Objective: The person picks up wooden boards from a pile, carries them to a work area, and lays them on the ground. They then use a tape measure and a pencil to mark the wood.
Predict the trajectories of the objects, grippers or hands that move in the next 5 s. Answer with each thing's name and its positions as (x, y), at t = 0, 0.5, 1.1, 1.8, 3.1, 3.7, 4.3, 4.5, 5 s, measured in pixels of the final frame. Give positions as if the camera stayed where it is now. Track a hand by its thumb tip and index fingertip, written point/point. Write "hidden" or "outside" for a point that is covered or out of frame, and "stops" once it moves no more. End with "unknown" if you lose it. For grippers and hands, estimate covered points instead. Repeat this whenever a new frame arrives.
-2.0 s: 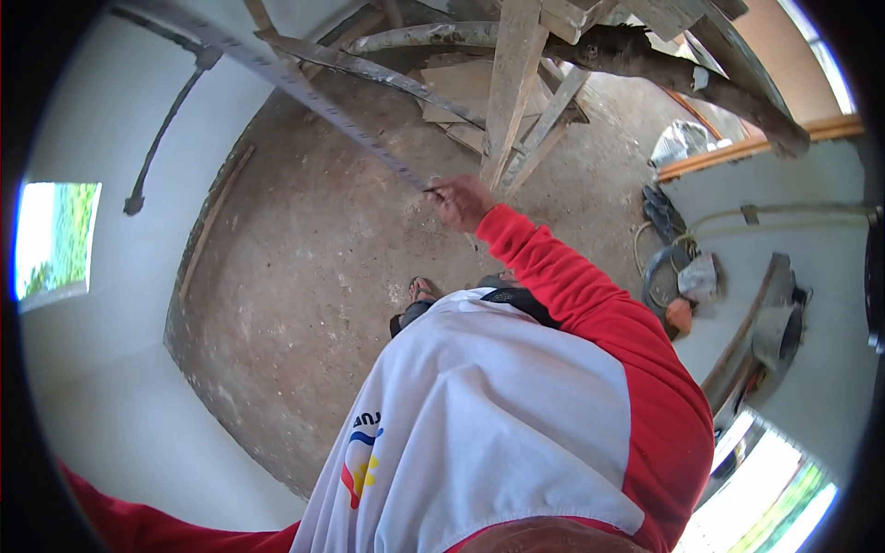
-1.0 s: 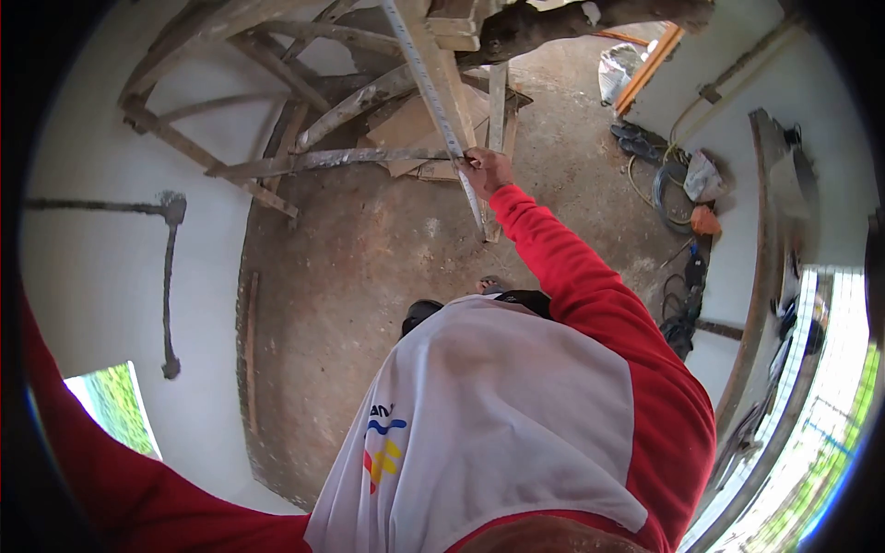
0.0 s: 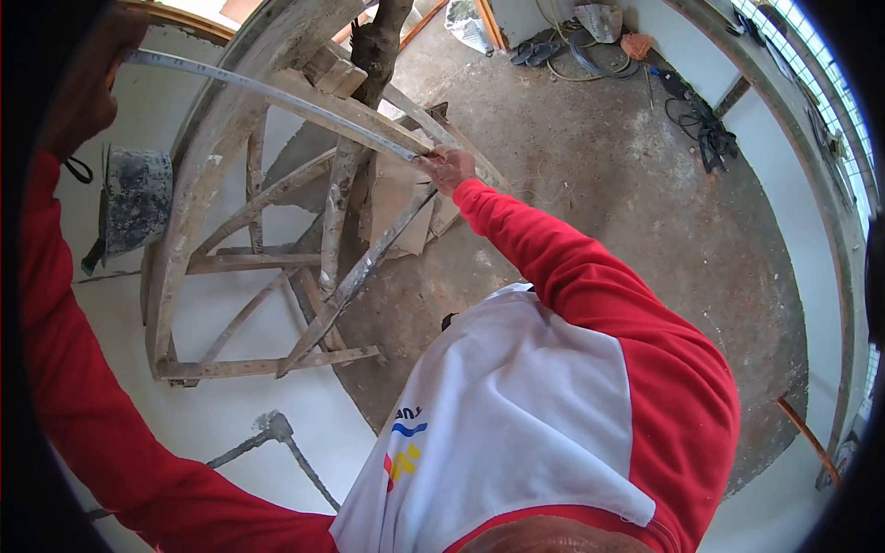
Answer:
yellow and black tape measure: (122, 61) (120, 71) (185, 70) (149, 218) (527, 127) (518, 32) (400, 31) (355, 17) (336, 16)
left hand: (98, 71)/(121, 44) (96, 82)/(120, 53) (105, 87)/(120, 69) (123, 216)/(144, 154) (540, 149)/(532, 156) (522, 24)/(519, 35) (402, 28)/(403, 31) (359, 14)/(361, 16) (339, 13)/(340, 16)
right hand: (417, 162)/(423, 158) (420, 163)/(429, 164) (416, 160)/(428, 157) (442, 229)/(446, 219) (567, 41)/(565, 40) outside outside outside outside

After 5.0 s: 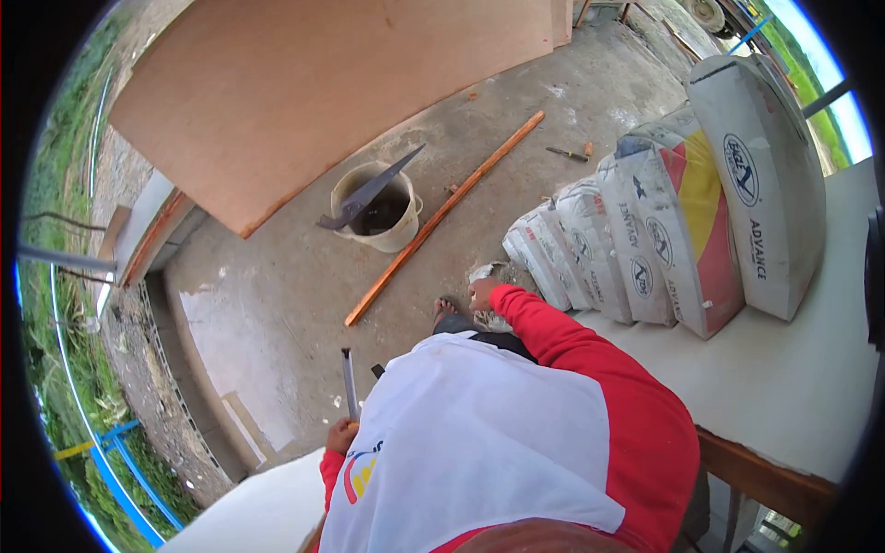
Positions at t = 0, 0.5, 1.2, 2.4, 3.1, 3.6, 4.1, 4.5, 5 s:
yellow and black tape measure: (351, 426) (318, 278) (418, 121) (352, 196) (401, 112) (437, 40) (473, 1) outside outside
hand saw: (368, 191) (368, 191) hidden (382, 183) (437, 108) (458, 41) (494, 11) outside outside
left hand: (358, 426)/(355, 420) (323, 278)/(325, 275) (419, 116)/(425, 117) (353, 197)/(353, 200) (405, 115)/(405, 117) (439, 42)/(438, 44) (474, 2)/(470, 4) outside outside
right hand: (475, 307)/(474, 295) (471, 214)/(474, 207) (507, 99)/(517, 99) (495, 199)/(502, 198) (530, 95)/(535, 98) (550, 86)/(555, 93) (564, 80)/(563, 85) (609, 53)/(612, 59) (639, 43)/(641, 50)

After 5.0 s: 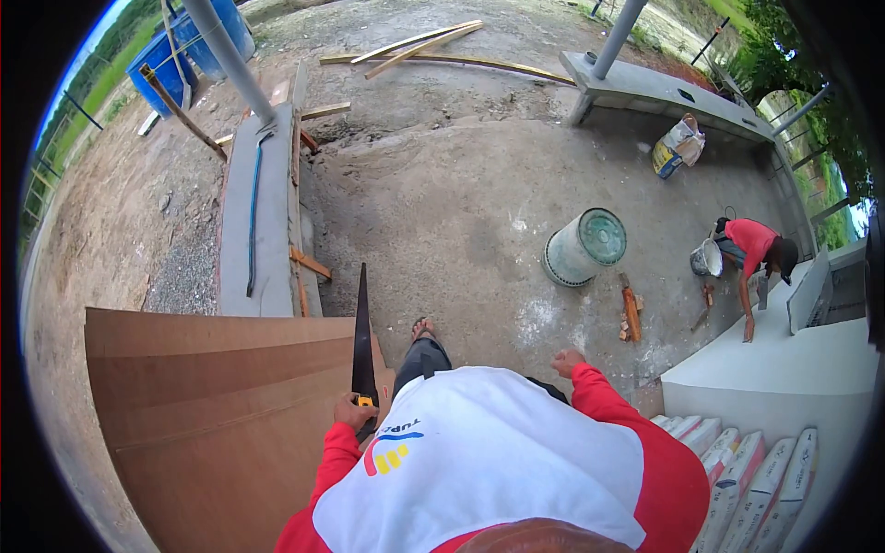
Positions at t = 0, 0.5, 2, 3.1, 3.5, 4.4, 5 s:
yellow and black tape measure: (364, 402) (341, 213) (348, 11) outside outside outside (452, 8)
hand saw: (362, 343) (357, 167) outside outside outside outside (465, 15)
pale wooden board: (420, 47) (420, 47) (420, 47) (420, 47) (420, 47) (420, 47) (451, 61)
left hand: (375, 412)/(361, 403) (349, 215)/(336, 211) (355, 6)/(348, 10) outside outside outside (451, 6)/(454, 7)
right hand: (551, 367)/(557, 360) (524, 259)/(530, 263) (455, 38)/(460, 41) outside outside outside/(442, 3) (457, 29)/(461, 35)

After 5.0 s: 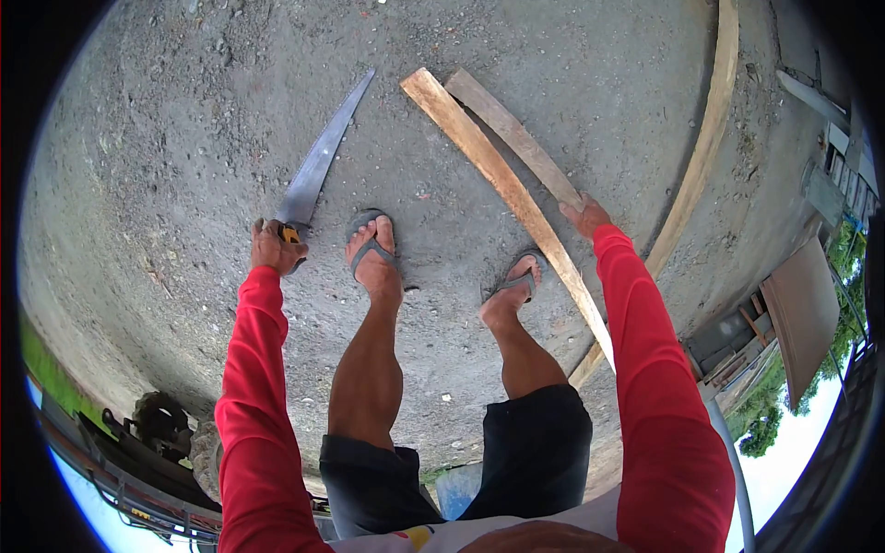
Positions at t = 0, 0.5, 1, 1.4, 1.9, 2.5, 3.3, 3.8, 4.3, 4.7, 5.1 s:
yellow and black tape measure: (289, 235) (388, 197) (406, 175) (406, 175) (406, 175) (406, 175) hidden hidden hidden hidden hidden
orange-tinted wooden board: (514, 194) (514, 194) (502, 190) (490, 187) (500, 209) (584, 297) stops
pale wooden board: (546, 173) (547, 185) (520, 172) (506, 172) (515, 192) (598, 314) stops
left hand: (298, 250)/(281, 228) (394, 213)/(386, 181) (442, 125)/(412, 84) (443, 99)/(420, 63) (447, 102)/(425, 60) (323, 381)/(299, 353) unknown
right hand: (562, 209)/(584, 190) (573, 226)/(596, 200) (567, 228)/(584, 202) (564, 242)/(578, 218) (560, 266)/(586, 227) (585, 327)/(599, 299) (658, 522)/(678, 485) unknown

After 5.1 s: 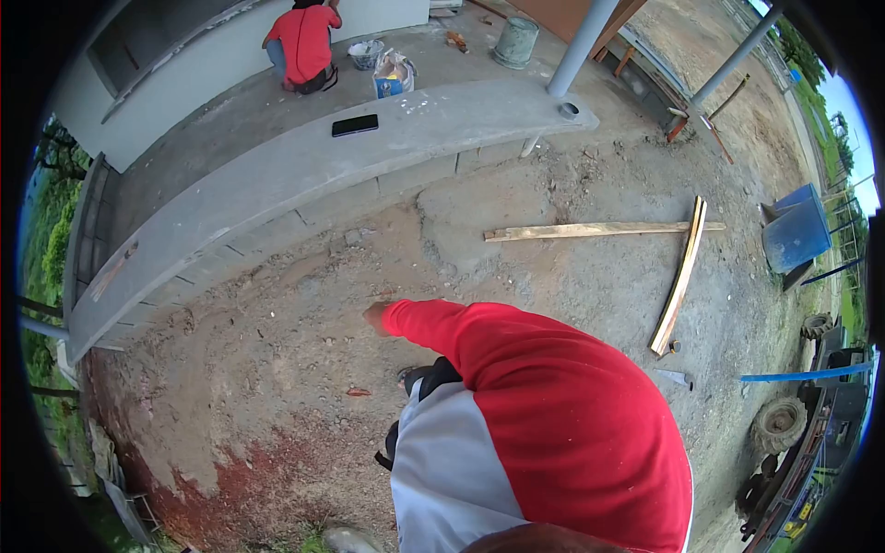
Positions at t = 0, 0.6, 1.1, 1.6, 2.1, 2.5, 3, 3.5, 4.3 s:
left hand: (402, 496)/(400, 495) (234, 503)/(235, 503) (180, 503)/(180, 503) (185, 527)/(186, 523) (135, 506)/(136, 505) (125, 493)/(126, 493) (87, 462)/(88, 462) (79, 424)/(81, 424) (63, 349)/(63, 349)
right hand: (383, 330)/(379, 325) (334, 390)/(341, 372) (174, 396)/(177, 385) (139, 432)/(139, 425) (123, 427)/(125, 421) (87, 423)/(87, 418) (95, 424)/(98, 420) (77, 374)/(79, 370) (74, 350)/(77, 350)

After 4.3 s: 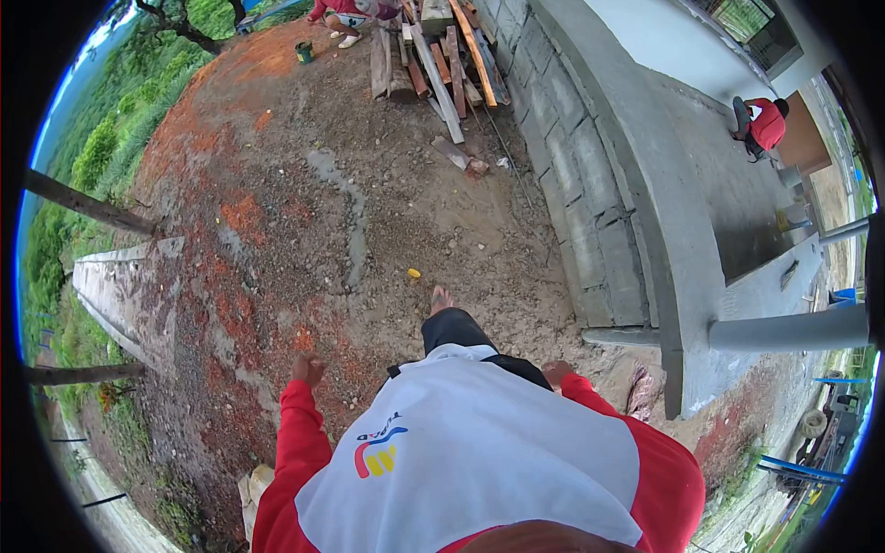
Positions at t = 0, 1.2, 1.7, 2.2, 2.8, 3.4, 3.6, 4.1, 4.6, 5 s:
long weathered wooden stick with nails: hidden (402, 45) (402, 45) (402, 45) (402, 45) (403, 49) (404, 48) (402, 48) (399, 43) (375, 29)
left hand: (315, 357)/(322, 358) (319, 145)/(320, 146) (310, 94)/(309, 94) (307, 67)/(306, 67) (319, 61)/(318, 66) (342, 66)/(340, 67) (343, 64)/(341, 66) (343, 64)/(341, 66) (341, 65)/(339, 67) (338, 69)/(337, 72)
right hand: (540, 373)/(543, 369) (473, 153)/(479, 159) (437, 83)/(440, 85) (393, 28)/(399, 31) (387, 54)/(394, 58) (401, 62)/(410, 61) (401, 61)/(408, 60) (399, 61)/(407, 60) (394, 53)/(402, 53) (363, 45)/(363, 49)

